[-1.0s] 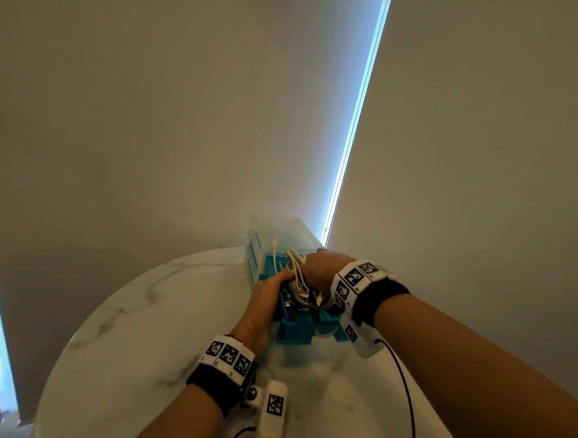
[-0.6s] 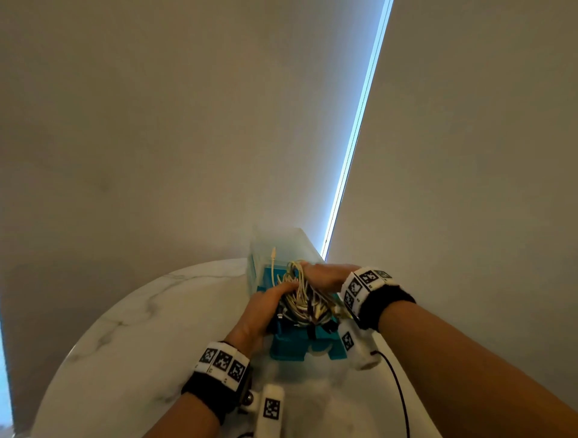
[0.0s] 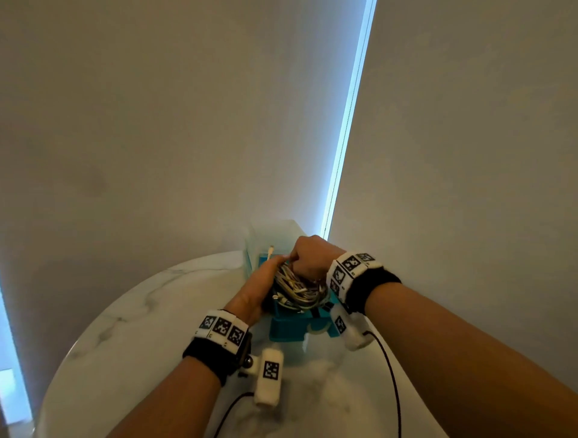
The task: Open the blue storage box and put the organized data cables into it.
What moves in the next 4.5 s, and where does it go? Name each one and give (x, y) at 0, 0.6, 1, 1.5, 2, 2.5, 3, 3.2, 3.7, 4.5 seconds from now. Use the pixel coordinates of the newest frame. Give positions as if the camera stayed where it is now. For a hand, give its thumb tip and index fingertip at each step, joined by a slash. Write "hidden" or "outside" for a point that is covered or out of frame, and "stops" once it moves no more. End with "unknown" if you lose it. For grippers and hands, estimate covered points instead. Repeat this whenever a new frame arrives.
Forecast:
bundle of coiled data cables: (297, 287) (284, 278) (287, 283) (285, 282) (295, 275) (287, 272) (285, 269) (287, 269) (289, 263) (295, 266)
blue storage box drawer: (300, 316) (300, 316) (300, 316) (300, 316) (300, 316) (293, 296) (295, 292) (294, 291) (295, 280) (301, 283)
left hand: (288, 256)/(303, 274) (274, 254)/(290, 270) (285, 272)/(290, 270) (287, 266)/(297, 274) (286, 269)/(292, 275) (276, 244)/(270, 247) (273, 252)/(259, 246) (272, 249)/(272, 233) (273, 242)/(275, 236) (271, 243)/(274, 245)
right hand: (296, 263)/(298, 265) (275, 288)/(286, 281) (274, 263)/(281, 261) (298, 287)/(291, 271) (285, 297)/(287, 264) (286, 312)/(284, 274) (287, 308)/(294, 267) (287, 305)/(290, 266) (290, 294)/(293, 249) (310, 299)/(306, 248)

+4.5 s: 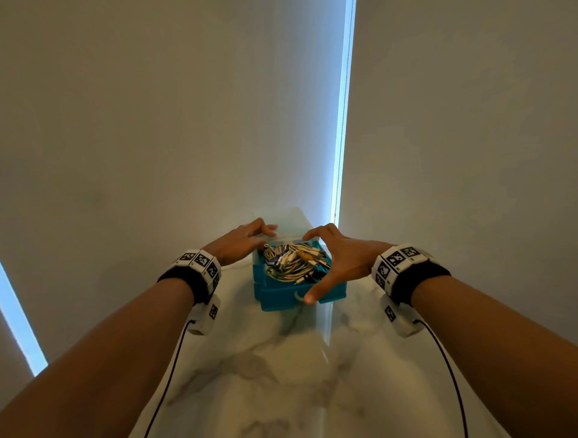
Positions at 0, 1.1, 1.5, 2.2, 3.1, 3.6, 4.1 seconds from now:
bundle of coiled data cables: (294, 261) (292, 265) (284, 260) (278, 257) (294, 248) (281, 249) hidden
blue storage box drawer: (299, 280) (287, 285) (282, 276) (281, 272) (286, 258) (284, 255) (283, 247)
left hand: (269, 239)/(272, 240) (285, 257)/(274, 241) (268, 252)/(275, 245) (266, 256)/(273, 238) (288, 250)/(273, 241) (278, 259)/(269, 242) (265, 249)/(268, 234)
right hand: (310, 296)/(305, 240) (293, 292)/(291, 245) (291, 278)/(285, 259) (301, 283)/(287, 257) (290, 266)/(306, 232) (297, 248)/(309, 235) (283, 283)/(296, 297)

